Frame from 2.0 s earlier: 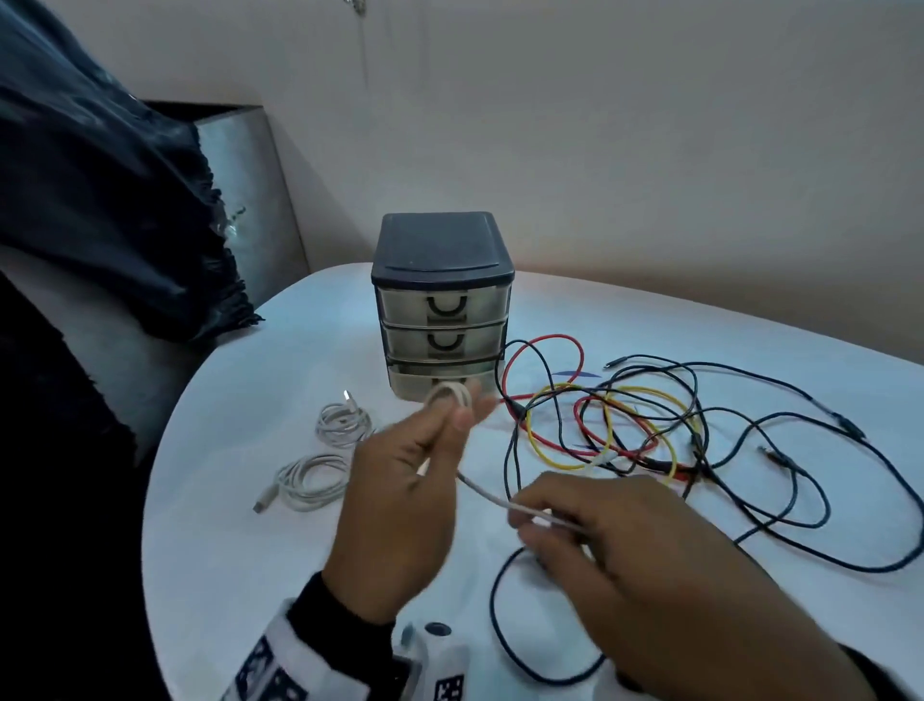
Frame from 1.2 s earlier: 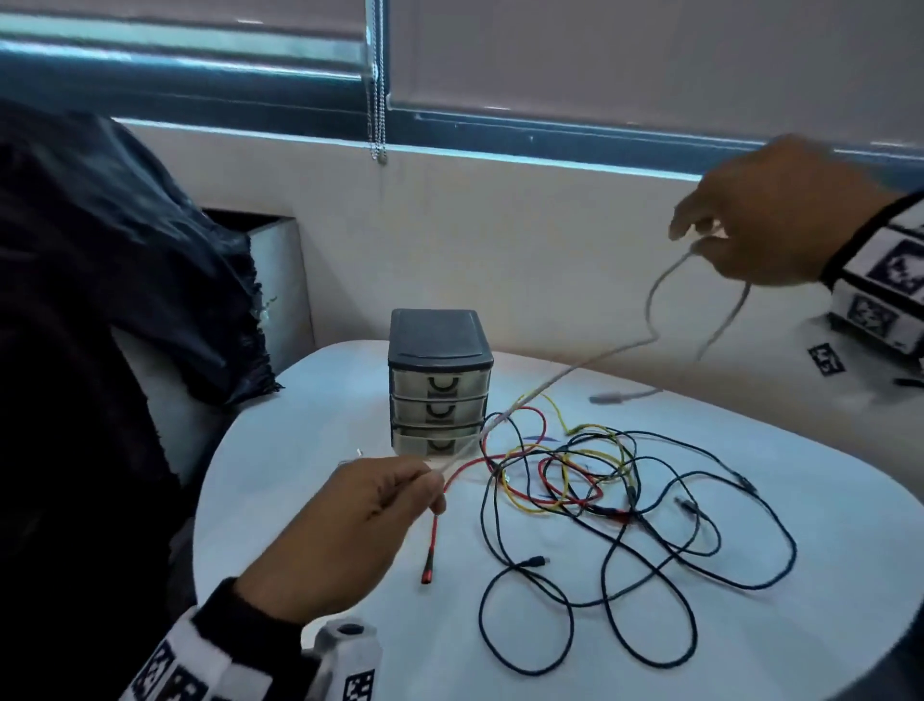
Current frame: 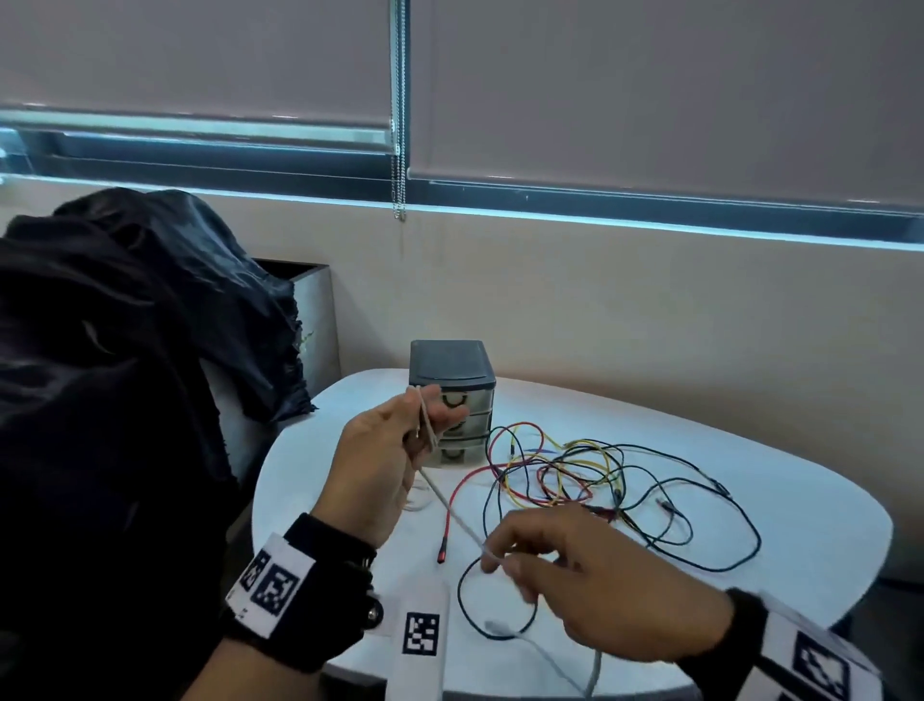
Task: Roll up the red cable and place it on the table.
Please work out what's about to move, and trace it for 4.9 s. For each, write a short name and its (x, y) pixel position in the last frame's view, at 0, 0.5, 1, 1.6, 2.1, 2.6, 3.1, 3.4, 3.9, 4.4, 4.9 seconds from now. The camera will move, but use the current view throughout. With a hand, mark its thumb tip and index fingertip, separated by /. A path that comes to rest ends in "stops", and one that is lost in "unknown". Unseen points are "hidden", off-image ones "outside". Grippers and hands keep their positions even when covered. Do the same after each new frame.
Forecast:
white cable: (450, 509) (500, 462) (470, 459) (476, 472) (418, 496) (478, 496) (463, 502) (469, 518) (465, 510) (463, 495) (449, 482)
left hand: (408, 390)/(441, 387) (438, 408)/(442, 448) (463, 436)/(492, 446) (464, 466)/(489, 487) (401, 443)/(423, 470) (470, 461)/(480, 495) (462, 464)/(466, 493) (462, 467)/(473, 501) (459, 462)/(471, 504) (446, 465)/(467, 481) (425, 459)/(447, 484)
right hand: (503, 548)/(486, 574) (548, 467)/(547, 496) (484, 446)/(484, 460) (503, 418)/(496, 431) (454, 523)/(443, 531) (497, 480)/(476, 491) (486, 496)/(471, 499) (491, 513)/(485, 513) (507, 494)/(499, 487) (471, 502)/(458, 508) (468, 516)/(472, 503)

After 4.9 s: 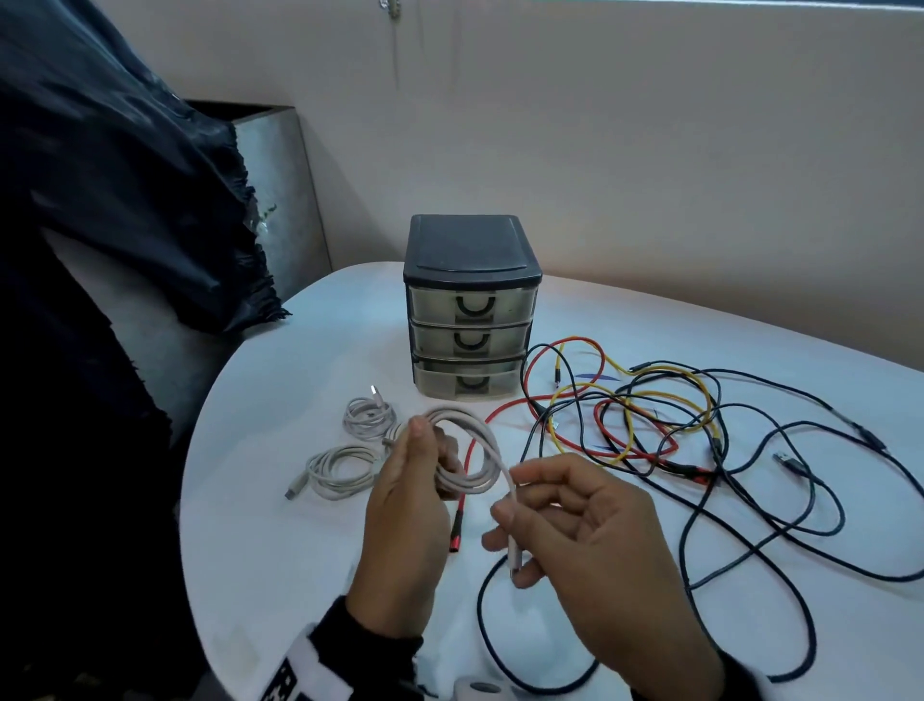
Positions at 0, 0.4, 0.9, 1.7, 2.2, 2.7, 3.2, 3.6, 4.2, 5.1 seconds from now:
white cable: (462, 451) (462, 470) (448, 483) (487, 507) (489, 519) (477, 501) (476, 493) (490, 491) (377, 530) hidden
left hand: (419, 410)/(458, 455) (429, 456)/(460, 435) (410, 431)/(448, 419) (467, 446)/(503, 465) (472, 457)/(507, 486) (458, 447)/(496, 459) (451, 436)/(492, 436) (468, 435)/(496, 417) (295, 434)/(300, 427) (573, 398)/(578, 402)
right hand: (496, 510)/(502, 488) (492, 471)/(501, 489) (485, 492)/(501, 512) (497, 471)/(475, 468) (531, 468)/(522, 483) (523, 473)/(511, 481) (487, 495)/(485, 484) (491, 504)/(505, 482) (397, 504)/(410, 506) (601, 480)/(597, 495)

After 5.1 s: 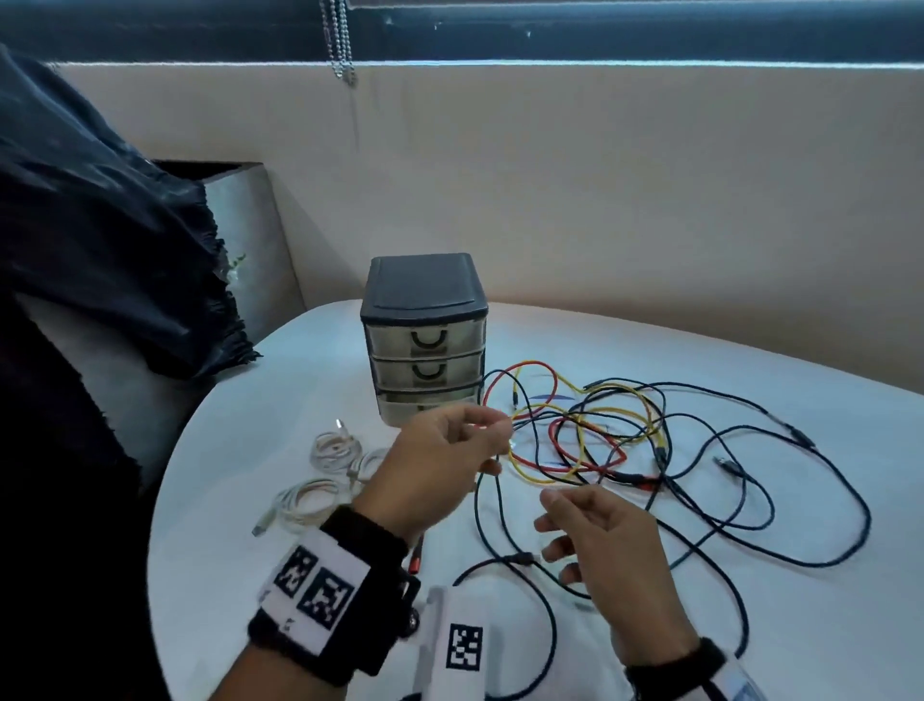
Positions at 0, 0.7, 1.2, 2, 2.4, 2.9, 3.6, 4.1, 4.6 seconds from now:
red cable: (556, 431) (556, 431) (556, 431) (535, 439) (565, 364) (575, 263) (590, 197) outside (606, 84)
tangled black cables: (664, 480) (664, 480) (664, 480) (664, 480) (664, 480) (627, 499) (647, 504) (651, 471) (661, 462)
yellow cable: (589, 434) (589, 434) (589, 434) (589, 434) (589, 434) (589, 434) (591, 384) (577, 401) (618, 412)
left hand: (511, 418)/(517, 422) (582, 454)/(582, 460) (609, 374)/(606, 373) (479, 443)/(472, 456) (568, 208)/(590, 220) (390, 40)/(402, 26) (588, 202)/(598, 258) outside outside/(611, 51)
right hand: (544, 493)/(542, 507) (639, 511)/(629, 528) (642, 507)/(632, 524) (605, 512)/(595, 521) (621, 337)/(629, 320) (616, 329)/(623, 362) (600, 310)/(617, 315) (661, 380)/(687, 382) (692, 347)/(686, 357)

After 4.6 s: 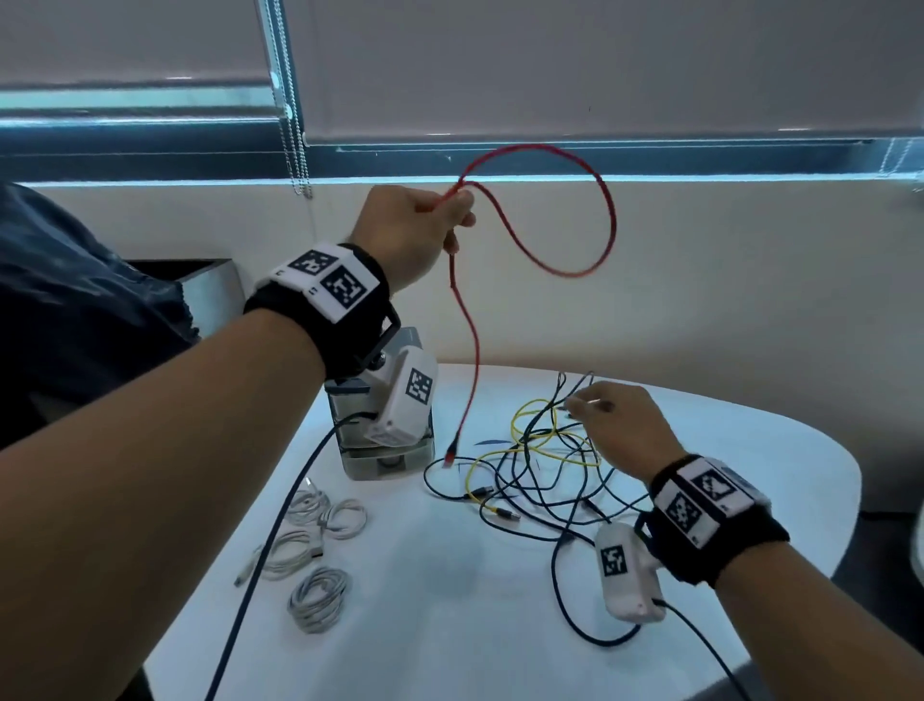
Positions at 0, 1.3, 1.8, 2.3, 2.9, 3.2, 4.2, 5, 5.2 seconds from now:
red cable: (491, 217) (440, 463) (455, 476) (421, 442) (434, 471) (378, 468) (397, 465) (421, 462) (425, 453)
tangled black cables: (570, 484) (534, 441) stops
yellow cable: (537, 448) (494, 432) stops
left hand: (469, 185)/(474, 220) (401, 396)/(412, 392) (423, 388)/(433, 385) (423, 390)/(429, 391) (414, 488)/(423, 521) (297, 444)/(314, 441) (409, 497)/(440, 528) (425, 502)/(446, 520) (397, 477)/(405, 511)
right hand: (567, 393)/(566, 401) (390, 557)/(386, 556) (423, 584)/(430, 563) (465, 400)/(482, 396) (465, 470)/(453, 463) (420, 503)/(401, 504) (451, 469)/(442, 475) (457, 477)/(451, 482) (470, 470)/(461, 451)

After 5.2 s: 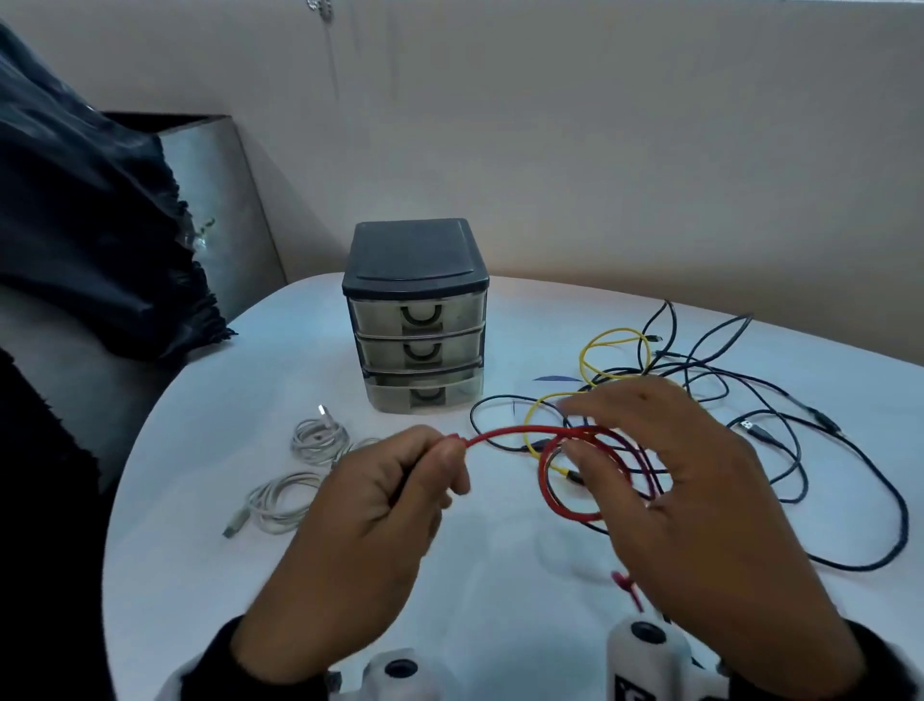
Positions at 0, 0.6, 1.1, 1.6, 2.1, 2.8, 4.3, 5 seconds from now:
red cable: (563, 448) (485, 413) (456, 367) (543, 384) (414, 426) (463, 513) (426, 457) (414, 444)
left hand: (454, 446)/(460, 495) (389, 422)/(407, 474) (340, 418)/(364, 445) (405, 429)/(436, 466) (342, 393)/(408, 388) (432, 446)/(482, 470) (424, 454)/(448, 405) (367, 435)/(446, 405)
right hand: (573, 440)/(559, 407) (526, 488)/(528, 475) (583, 487)/(571, 509) (614, 455)/(583, 394) (476, 478)/(438, 472) (569, 504)/(525, 488) (474, 560)/(454, 579) (537, 472)/(522, 490)

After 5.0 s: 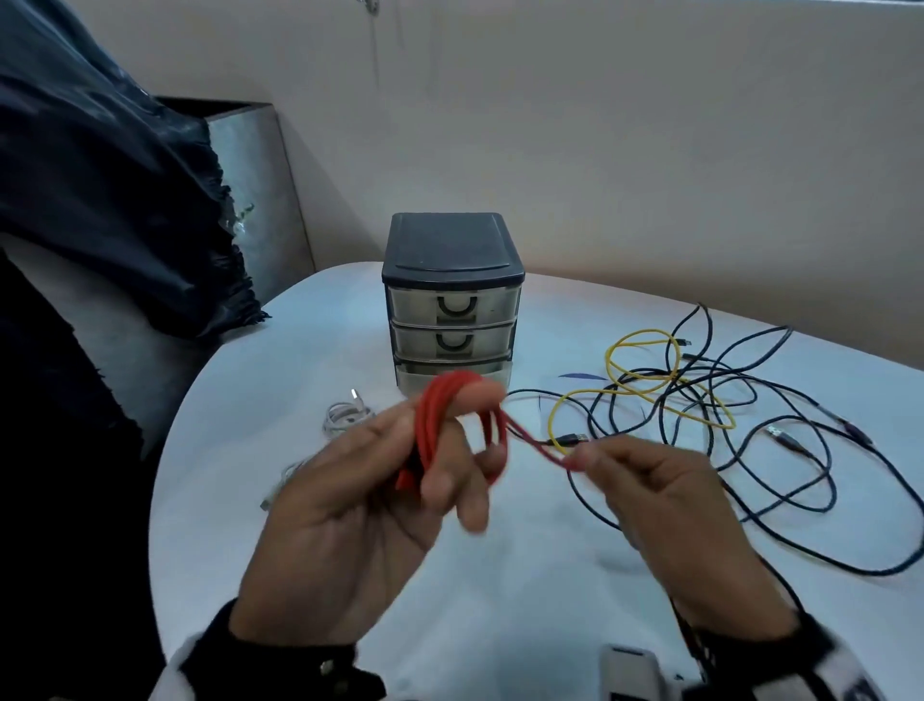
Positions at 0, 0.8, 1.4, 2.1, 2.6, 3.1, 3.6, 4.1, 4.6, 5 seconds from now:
red cable: (459, 426) (541, 514) (476, 490) (510, 497) (504, 483) (468, 475) (465, 484) (467, 480) (500, 499) (467, 485)
left hand: (425, 413)/(496, 390) (522, 466)/(563, 526) (453, 419)/(463, 481) (475, 442)/(502, 489) (479, 432)/(512, 415) (418, 405)/(483, 400) (449, 419)/(489, 407) (466, 435)/(496, 411) (495, 451)/(527, 448) (460, 439)/(487, 431)
right hand: (573, 462)/(558, 478) (552, 456)/(553, 516) (546, 496)/(541, 521) (535, 495)/(517, 492) (523, 511)/(499, 489) (495, 514)/(515, 549) (455, 537)/(474, 481) (516, 509)/(516, 548) (586, 502)/(569, 521) (522, 508)/(517, 509)

